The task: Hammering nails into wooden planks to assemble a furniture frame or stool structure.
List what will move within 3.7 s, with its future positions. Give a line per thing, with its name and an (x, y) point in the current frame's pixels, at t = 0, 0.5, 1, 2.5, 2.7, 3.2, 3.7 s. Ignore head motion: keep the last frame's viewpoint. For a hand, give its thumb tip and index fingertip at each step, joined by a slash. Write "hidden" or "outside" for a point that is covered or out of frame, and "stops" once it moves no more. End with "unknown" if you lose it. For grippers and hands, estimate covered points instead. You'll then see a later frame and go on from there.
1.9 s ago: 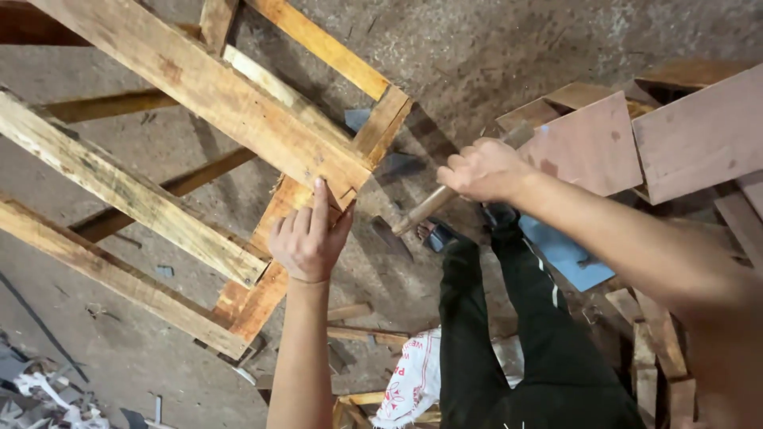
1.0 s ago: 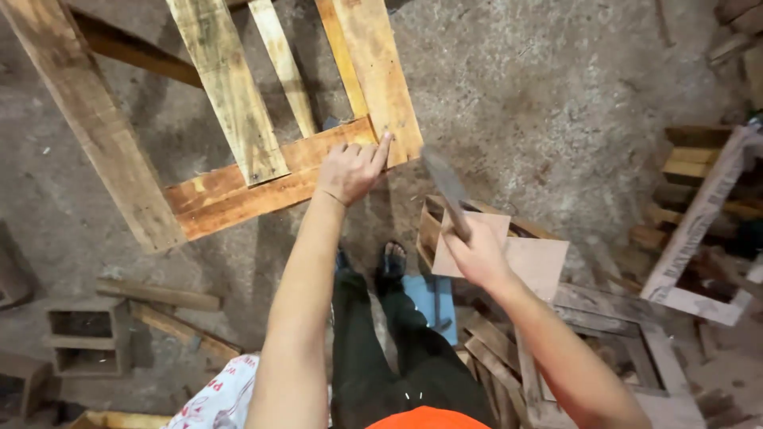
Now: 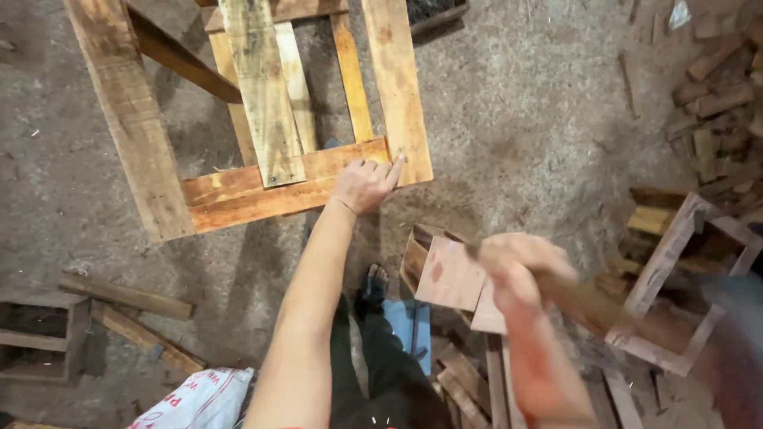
hammer with wooden handle: (620, 319) (459, 285) (439, 317) (472, 254) (470, 251) (452, 226) (447, 221)
small bunch of nails: hidden hidden (346, 276) (399, 165) (397, 166) (415, 172) hidden
left hand: (393, 175)/(401, 155) (354, 203)/(362, 206) (350, 274)/(356, 264) (413, 167)/(405, 164) (414, 169)/(405, 168) (419, 174)/(411, 171) (419, 177)/(417, 171)
right hand: (480, 244)/(475, 256) (443, 315)/(448, 324) (417, 344)/(421, 354) (449, 280)/(451, 283) (451, 278)/(451, 280) (438, 255)/(441, 263) (439, 253)/(440, 258)

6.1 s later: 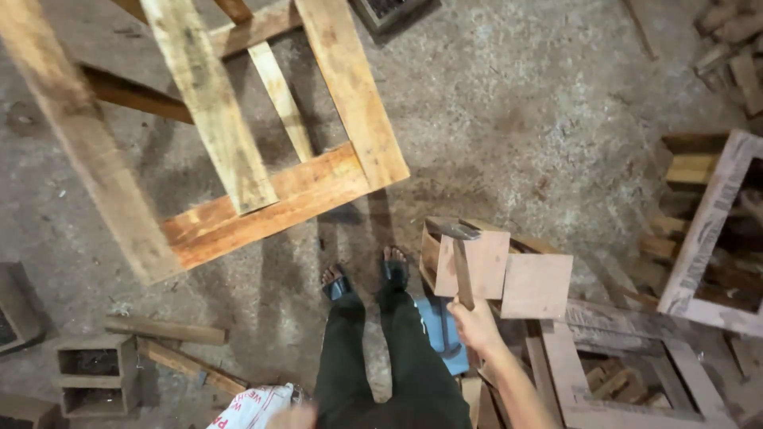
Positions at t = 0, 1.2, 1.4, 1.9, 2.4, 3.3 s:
hammer with wooden handle: (461, 265) (433, 218) (452, 227) (424, 161) (435, 251) (559, 251)
left hand: (335, 391)/(336, 389) (394, 183)/(396, 173) (393, 187)/(396, 178) (382, 196)/(378, 149) (379, 190)/(376, 156) (380, 195)/(376, 165)
right hand: (450, 299)/(458, 307) (435, 257)/(442, 265) (435, 258)/(441, 268) (404, 200)/(404, 169) (425, 280)/(431, 285) (452, 253)/(454, 269)

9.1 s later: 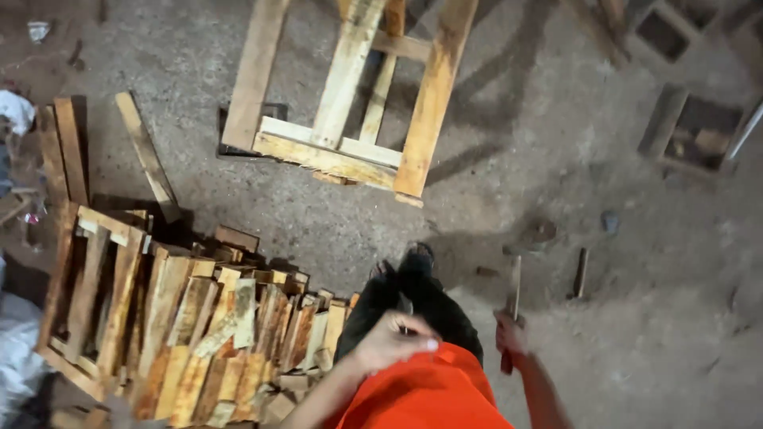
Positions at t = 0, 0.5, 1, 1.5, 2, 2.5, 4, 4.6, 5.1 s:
hammer with wooden handle: (515, 298) (458, 254) (384, 243) (284, 191) (274, 188) (302, 253) (254, 213) (259, 192) (260, 185)
small bunch of nails: (405, 330) (334, 265) (231, 214) (221, 141) (223, 142) (228, 136) (211, 135) (226, 142) (230, 144)
left hand: (433, 345)/(433, 344) (350, 268)/(351, 266) (249, 204)/(251, 205) (223, 130)/(223, 129) (228, 134)/(227, 134) (241, 138)/(243, 133) (231, 131)/(234, 129) (232, 136)/(233, 139) (235, 139)/(236, 141)
right hand: (496, 313)/(503, 325) (425, 267)/(423, 269) (360, 267)/(357, 269) (273, 201)/(270, 211) (262, 202)/(261, 211) (282, 269)/(283, 273) (234, 227)/(233, 231) (249, 200)/(244, 209) (246, 194)/(242, 203)

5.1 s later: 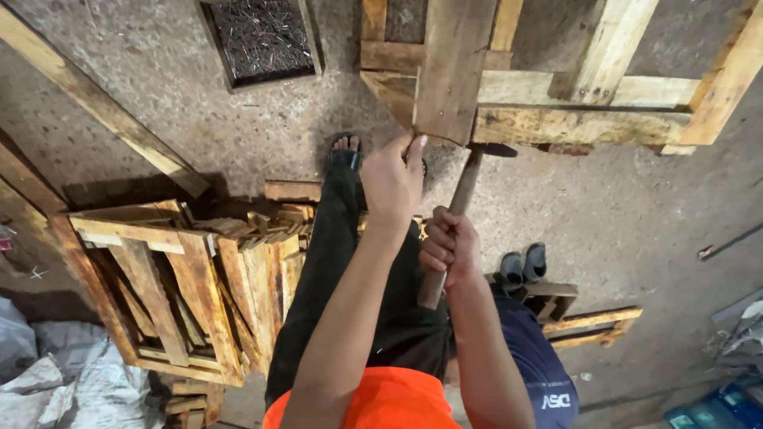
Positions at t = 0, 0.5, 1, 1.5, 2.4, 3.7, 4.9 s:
hammer with wooden handle: (463, 197) (468, 216) (566, 252) (535, 229) (492, 198) (514, 198) (490, 238)
small bunch of nails: (409, 149) (405, 148) (400, 151) (400, 143) (397, 152) (421, 220) hidden
left hand: (421, 140)/(412, 138) (424, 139)/(412, 137) (420, 141)/(408, 140) (417, 139)/(402, 141) (416, 143)/(403, 139) (449, 212)/(451, 201) (434, 151)/(442, 143)
right hand: (443, 215)/(450, 232) (443, 243)/(444, 254) (476, 267)/(477, 273) (464, 250)/(463, 257) (461, 234)/(459, 246) (469, 227)/(467, 225) (465, 254)/(466, 259)

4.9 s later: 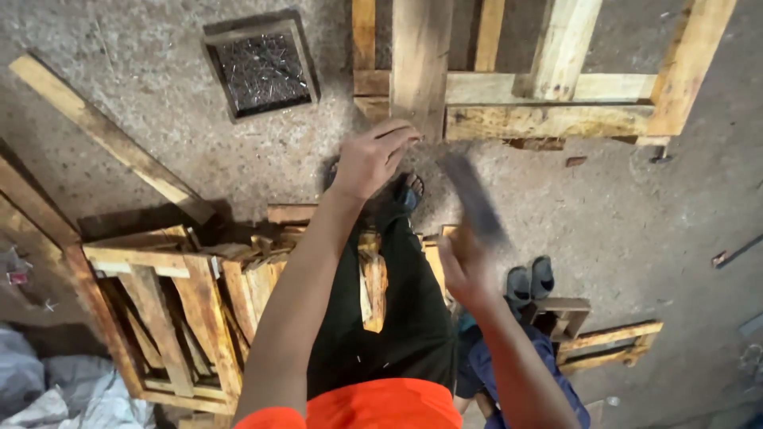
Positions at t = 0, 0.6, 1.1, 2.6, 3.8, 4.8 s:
hammer with wooden handle: (467, 226) (617, 319) (442, 200) (479, 213) (463, 208) (494, 221)
small bunch of nails: hidden hidden hidden (370, 145) (389, 157) hidden
left hand: (407, 147)/(413, 138) (290, 200)/(305, 209) (317, 212)/(334, 209) (394, 145)/(387, 141) (402, 143)/(405, 135) (318, 189)/(325, 189)
right hand: (444, 242)/(447, 249) (464, 249)/(469, 253) (432, 240)/(433, 249) (450, 240)/(455, 249) (442, 236)/(445, 248) (446, 244)/(453, 259)

